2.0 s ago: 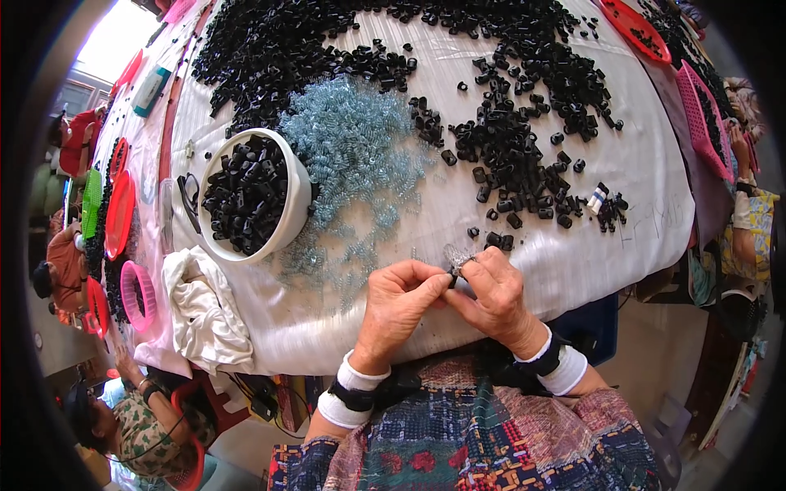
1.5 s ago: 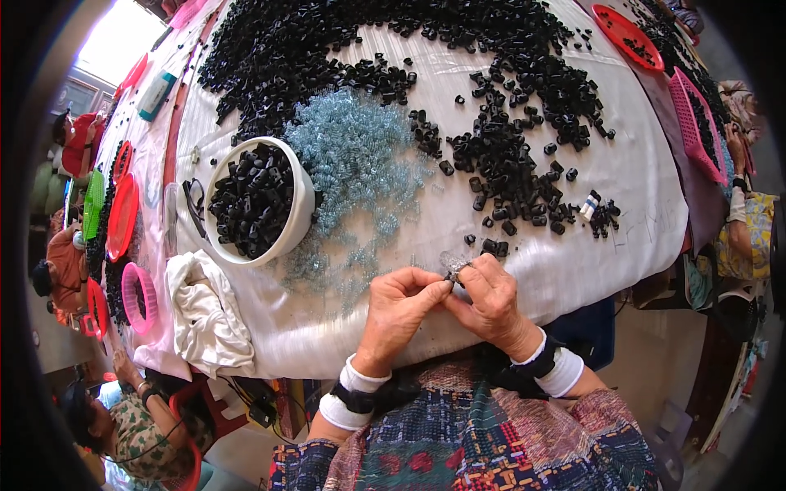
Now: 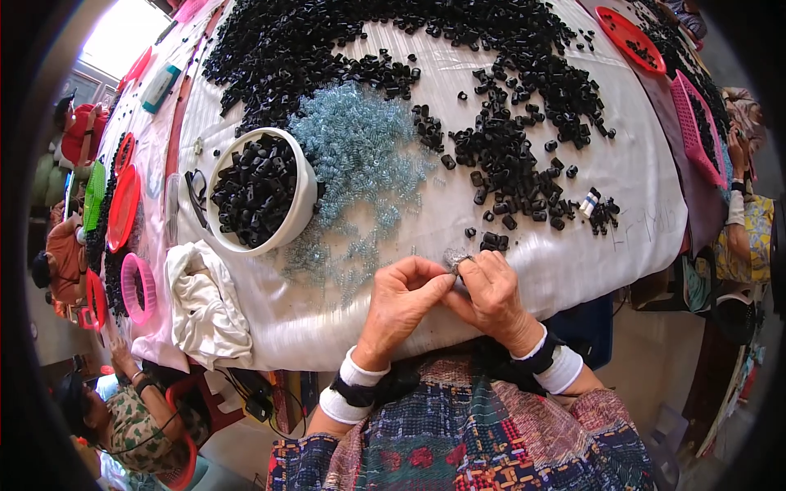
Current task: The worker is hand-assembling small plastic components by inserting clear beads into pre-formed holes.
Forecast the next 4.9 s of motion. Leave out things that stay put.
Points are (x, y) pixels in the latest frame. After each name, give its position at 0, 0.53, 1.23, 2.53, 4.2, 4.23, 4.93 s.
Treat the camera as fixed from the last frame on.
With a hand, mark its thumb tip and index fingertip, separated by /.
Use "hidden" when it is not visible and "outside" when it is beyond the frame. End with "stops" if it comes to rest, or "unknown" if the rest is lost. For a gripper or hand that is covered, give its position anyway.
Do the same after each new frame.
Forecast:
small black plastic cap: (453, 273) (451, 277) (452, 269) (449, 284) (444, 266) (444, 265) (433, 271)
small black plastic insert: hidden hidden hidden (457, 278) (456, 256) stops
left hand: (449, 278)/(447, 277) (444, 276)/(447, 279) (444, 276)/(448, 270) (438, 282)/(449, 275) (437, 271)/(443, 259) (437, 272)/(442, 259) (427, 281)/(429, 264)
right hand: (444, 290)/(461, 268) (446, 287)/(461, 272) (471, 273)/(466, 240) (465, 285)/(463, 261) (465, 261)/(460, 235) (466, 261)/(461, 236) (501, 242)/(495, 224)

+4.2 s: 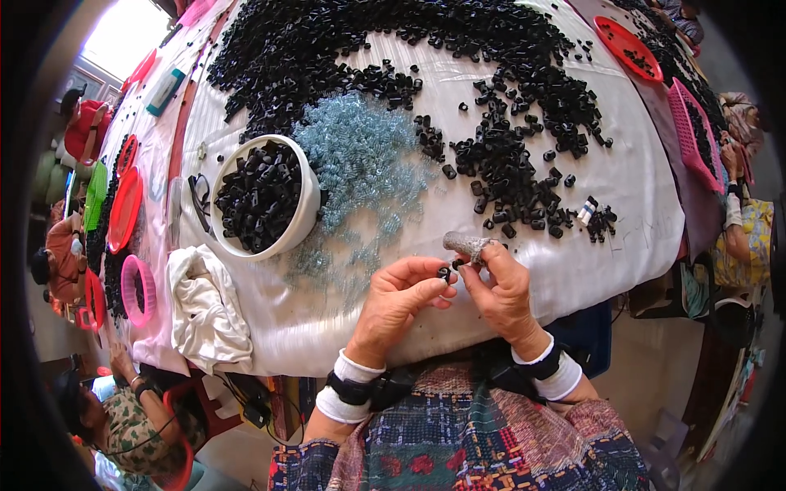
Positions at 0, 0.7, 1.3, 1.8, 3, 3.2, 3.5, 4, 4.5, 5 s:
small black plastic insert: (471, 240) (471, 240) (469, 252) (466, 265) hidden hidden hidden hidden (462, 259) (459, 262)
right hand: (466, 269)/(461, 244) (500, 250)/(494, 232) (476, 250)/(467, 232) (472, 271)/(470, 246) (466, 273)/(465, 258) (465, 271)/(464, 255) (463, 269)/(462, 251) (466, 272)/(464, 254) (470, 262)/(471, 243) (467, 266)/(468, 249)

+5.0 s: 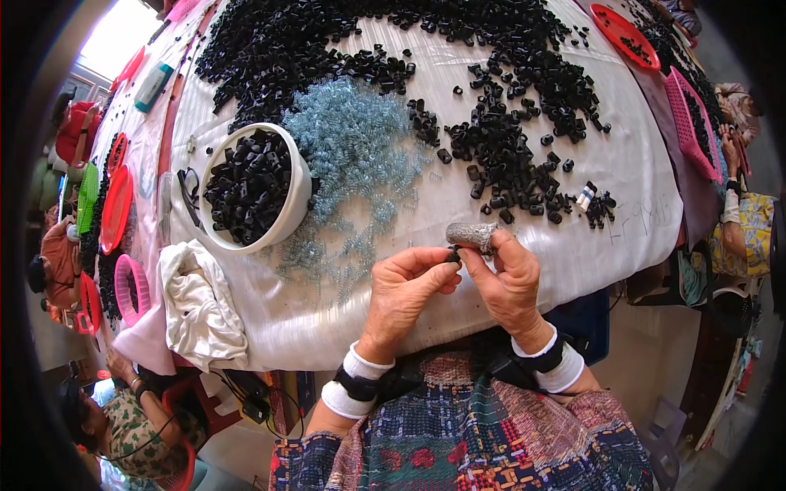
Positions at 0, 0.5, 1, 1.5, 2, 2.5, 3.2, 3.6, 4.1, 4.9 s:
left hand: (449, 267)/(450, 254) (447, 268)/(449, 258) (441, 258)/(445, 255) (443, 260)/(448, 258) (449, 263)/(452, 265) (445, 259)/(449, 260) (450, 264)/(454, 266) (447, 259)/(458, 263) (438, 263)/(444, 261) (229, 208)/(248, 193)
right hand: (464, 253)/(465, 236) (464, 260)/(464, 246) (457, 273)/(461, 247) (441, 278)/(456, 255) (450, 277)/(461, 257) (451, 273)/(463, 254) (448, 273)/(466, 265) (460, 273)/(479, 267) (481, 272)/(501, 253) (525, 228)/(531, 225)

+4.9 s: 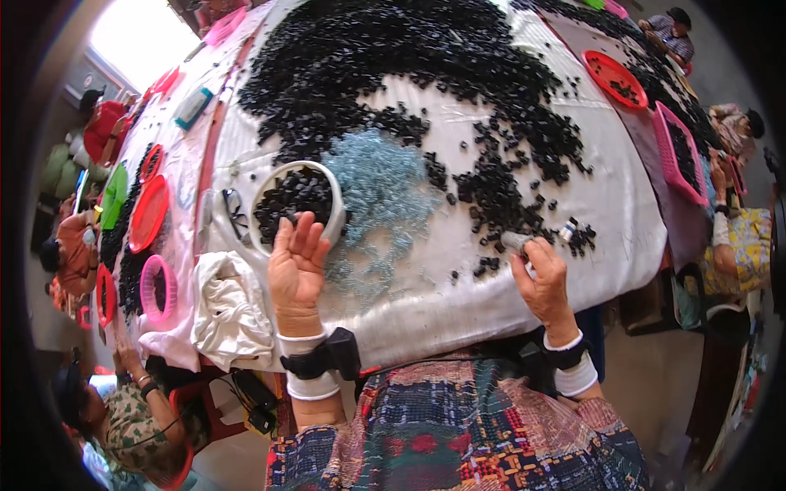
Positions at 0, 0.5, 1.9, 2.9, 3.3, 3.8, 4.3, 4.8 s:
left hand: (279, 225)/(297, 216) (246, 261)/(250, 255) (245, 313)/(237, 308) (260, 344)/(253, 340) (277, 331)/(270, 329) (271, 359)/(269, 354) (300, 299)/(288, 286) (305, 266)/(294, 252)
right hand: (518, 256)/(522, 253) (503, 262)/(503, 258) (486, 258)/(487, 258) (481, 272)/(484, 269) (482, 270)/(484, 265) (475, 274)/(477, 271) (485, 279)/(488, 280) (465, 297)/(464, 298)

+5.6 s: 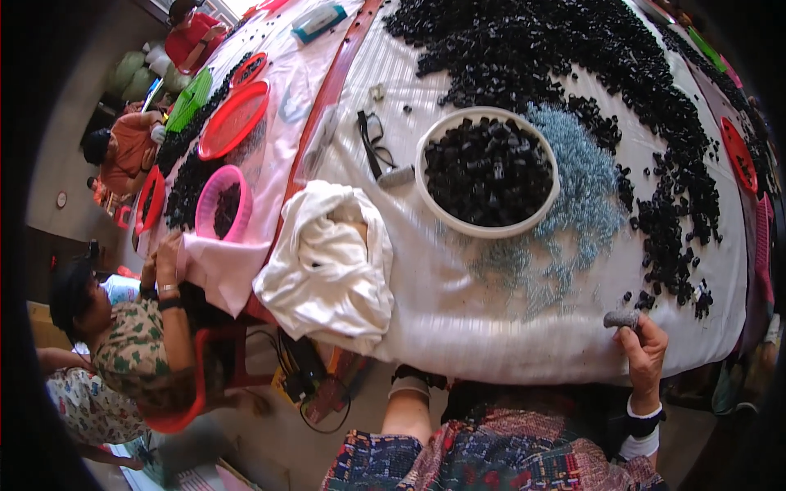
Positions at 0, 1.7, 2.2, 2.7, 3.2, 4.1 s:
white plastic bowl: (488, 172) (488, 172) (484, 167) (482, 162) (477, 162) (314, 408)
left hand: (403, 297)/(393, 279) (290, 332)/(305, 335) (429, 198)/(424, 200) (425, 184)/(420, 185) (423, 195)/(430, 187) (311, 436)/(305, 408)
right hand: (626, 330)/(619, 325) (622, 321)/(618, 316) (617, 326)/(615, 326) (614, 328)/(612, 326) (613, 327)/(615, 326) (617, 316)/(616, 308)

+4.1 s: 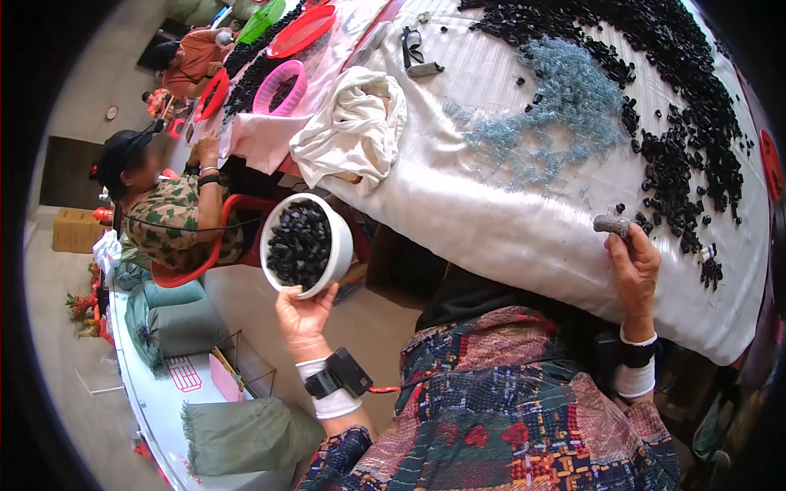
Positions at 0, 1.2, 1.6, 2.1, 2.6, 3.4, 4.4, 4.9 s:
white plastic bowl: (306, 245) (373, 269) (359, 261) (352, 248) (302, 219) (468, 67) (475, 57) (470, 58)
left hand: (296, 288)/(302, 265) (369, 276)/(359, 278) (376, 273)/(338, 276) (370, 264)/(323, 259) (284, 230)/(279, 235) (424, 69)/(430, 86) (516, 112)/(522, 95) (523, 113)/(520, 96)
right hand: (612, 238)/(611, 229) (615, 245)/(617, 231) (612, 245)/(613, 234) (607, 246)/(615, 241) (604, 248)/(609, 248) (599, 253)/(606, 249) (598, 251)/(604, 246) (591, 255)/(601, 247)

